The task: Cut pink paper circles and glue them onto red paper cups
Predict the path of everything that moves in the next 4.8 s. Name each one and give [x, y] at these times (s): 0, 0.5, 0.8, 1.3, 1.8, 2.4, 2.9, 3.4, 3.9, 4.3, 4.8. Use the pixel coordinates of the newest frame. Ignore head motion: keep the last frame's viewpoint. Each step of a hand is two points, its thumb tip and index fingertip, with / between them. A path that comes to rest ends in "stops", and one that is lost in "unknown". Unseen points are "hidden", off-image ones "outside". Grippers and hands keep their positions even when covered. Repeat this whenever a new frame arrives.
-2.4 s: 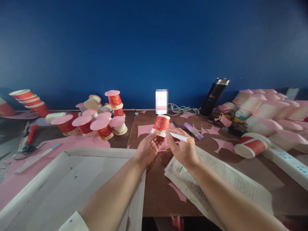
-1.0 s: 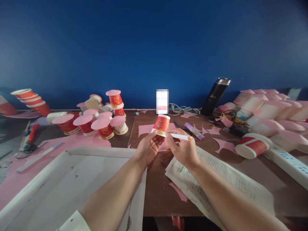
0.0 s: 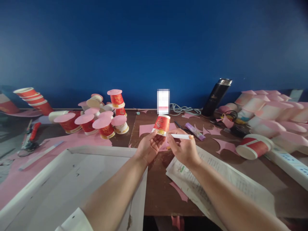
left hand: [156, 131]/[158, 131] [156, 131]/[158, 131] [156, 131]/[158, 130] [156, 131]/[157, 131] [155, 131]/[157, 130] [155, 131]/[157, 130] [153, 129]/[154, 128] [164, 133]/[164, 132] [159, 132]/[158, 132] stops
right hand: [169, 135]/[167, 134] [169, 135]/[168, 134] [171, 133]/[170, 133] [171, 134]/[169, 134] [170, 134]/[169, 135] [170, 135]/[169, 137] [172, 129]/[173, 131] [170, 132]/[172, 132] [173, 129]/[170, 125] [170, 133]/[166, 129] [169, 134]/[165, 131]

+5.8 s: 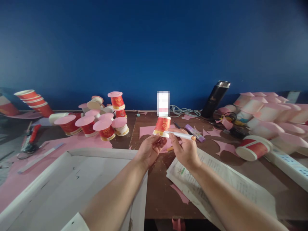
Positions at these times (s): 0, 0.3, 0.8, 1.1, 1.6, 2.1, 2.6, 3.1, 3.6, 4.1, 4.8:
left hand: [159, 134]/[160, 133] [160, 135]/[160, 133] [159, 135]/[159, 133] [159, 134]/[159, 133] [161, 134]/[159, 132] [167, 138]/[165, 135] [168, 139]/[167, 136] [169, 139]/[168, 135] [169, 142]/[170, 137] [167, 138]/[166, 136] [170, 141]/[171, 138]
right hand: [172, 134]/[166, 131] [171, 134]/[166, 131] [173, 134]/[168, 129] [173, 134]/[169, 128] [173, 134]/[170, 128] [169, 137]/[165, 133] [168, 138]/[163, 138] [171, 135]/[166, 132] [171, 135]/[166, 131] [171, 135]/[167, 132] [169, 137]/[165, 134]

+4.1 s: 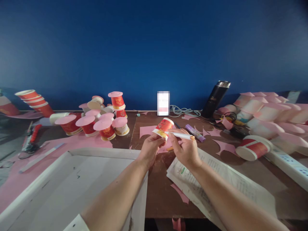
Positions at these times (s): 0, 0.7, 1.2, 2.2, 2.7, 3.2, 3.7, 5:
red paper cup: [164, 128] [166, 129] [166, 129] [165, 130] [165, 128] [166, 128] [166, 128] [165, 134]
left hand: [167, 138]/[167, 135] [171, 141]/[171, 138] [170, 141]/[170, 139] [167, 136]/[167, 135] [166, 135]/[167, 133] [168, 138]/[166, 141] [167, 138]/[167, 137] [158, 129]/[166, 129]
right hand: [171, 135]/[167, 132] [169, 136]/[165, 133] [169, 136]/[165, 135] [174, 134]/[169, 132] [173, 134]/[170, 134] [171, 135]/[167, 135] [171, 135]/[168, 136] [172, 129]/[172, 126]

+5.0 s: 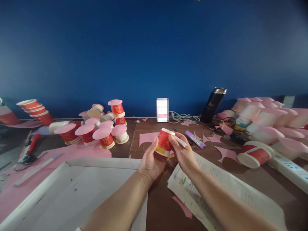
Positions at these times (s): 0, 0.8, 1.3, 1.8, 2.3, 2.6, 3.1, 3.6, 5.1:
white marker with orange end: [180, 141] [187, 147] [187, 147] [188, 148] [187, 148] [187, 148] [188, 146] stops
left hand: [157, 138]/[166, 137] [161, 145]/[162, 143] [164, 149]/[165, 143] [166, 155]/[167, 143] [167, 155]/[167, 142] [167, 155]/[166, 143] [167, 155]/[167, 142] [166, 155]/[167, 140] [162, 155]/[161, 145]
right hand: [172, 137]/[171, 134] [175, 142]/[173, 136] [176, 142]/[175, 138] [176, 142]/[175, 138] [175, 142]/[174, 141] [176, 142]/[174, 140] [176, 141]/[175, 138] [176, 142]/[173, 142] [177, 140]/[175, 139]

